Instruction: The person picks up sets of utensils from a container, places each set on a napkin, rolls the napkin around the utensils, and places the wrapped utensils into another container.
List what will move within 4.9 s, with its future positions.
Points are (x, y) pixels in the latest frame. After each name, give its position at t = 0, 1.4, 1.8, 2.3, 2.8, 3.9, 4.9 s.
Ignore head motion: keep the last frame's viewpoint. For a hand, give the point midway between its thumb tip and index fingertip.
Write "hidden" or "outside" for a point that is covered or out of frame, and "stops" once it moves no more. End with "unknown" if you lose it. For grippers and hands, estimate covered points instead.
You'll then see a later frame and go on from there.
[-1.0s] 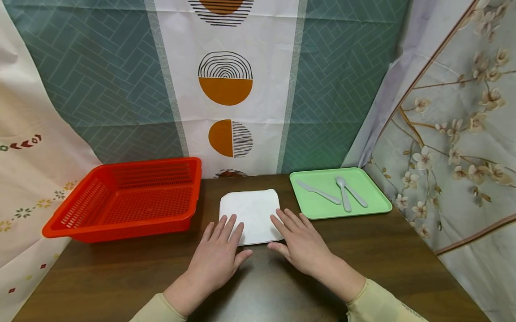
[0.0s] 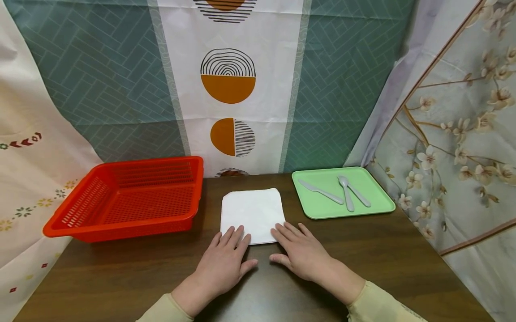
white paper napkin: (252, 216) (257, 221) (256, 223) (255, 223) (256, 224) (259, 230) (259, 234)
left hand: (251, 251) (248, 246) (251, 240) (252, 245) (248, 247) (245, 249) (245, 252)
right hand: (269, 245) (266, 263) (267, 236) (266, 230) (266, 237) (267, 244) (265, 250)

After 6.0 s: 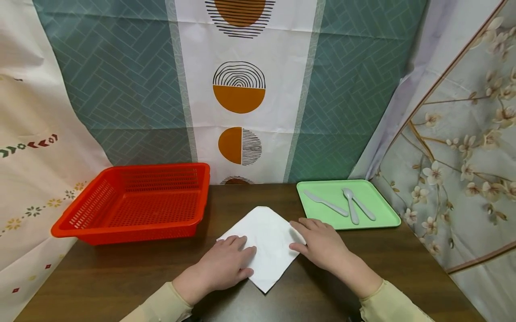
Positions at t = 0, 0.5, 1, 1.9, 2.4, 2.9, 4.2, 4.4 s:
right hand: (289, 236) (314, 213) (326, 208) (338, 214) (338, 213) (334, 212) (333, 211) (330, 211)

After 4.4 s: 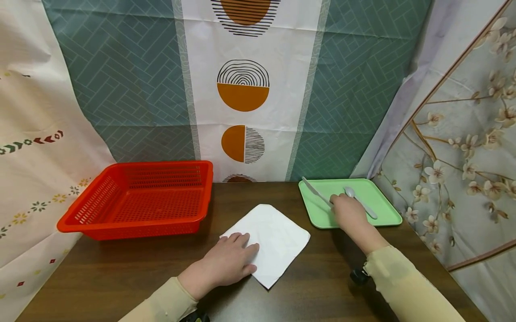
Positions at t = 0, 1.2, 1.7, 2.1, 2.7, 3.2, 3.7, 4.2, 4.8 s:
gray plastic knife: (321, 196) (299, 197) (290, 203) (282, 210) (276, 219) (274, 223) (272, 223) stops
right hand: (332, 209) (303, 208) (291, 213) (282, 220) (275, 227) (272, 230) (269, 230) (266, 231) (269, 236)

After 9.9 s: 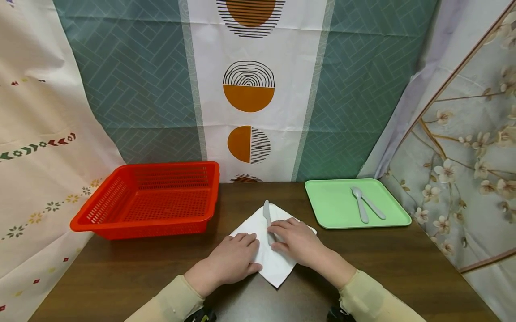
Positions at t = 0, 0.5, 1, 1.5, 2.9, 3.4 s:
right hand: (269, 238) (276, 234) (285, 228) (293, 223) (325, 209) (333, 208)

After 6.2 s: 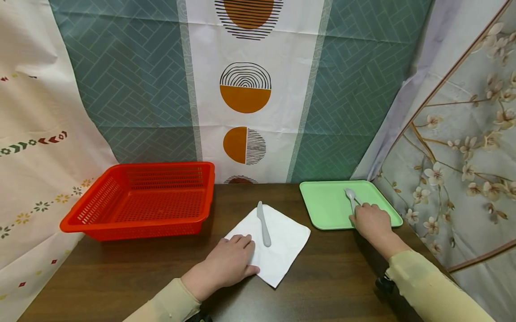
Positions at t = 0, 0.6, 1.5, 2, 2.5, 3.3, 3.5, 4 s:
gray plastic spoon: (353, 206) (352, 204) (348, 204) (342, 203) (335, 197) (318, 197) (313, 198) (302, 200)
right hand: (354, 220) (356, 216) (358, 215) (351, 212) (342, 209) (323, 208) (318, 209) (305, 209)

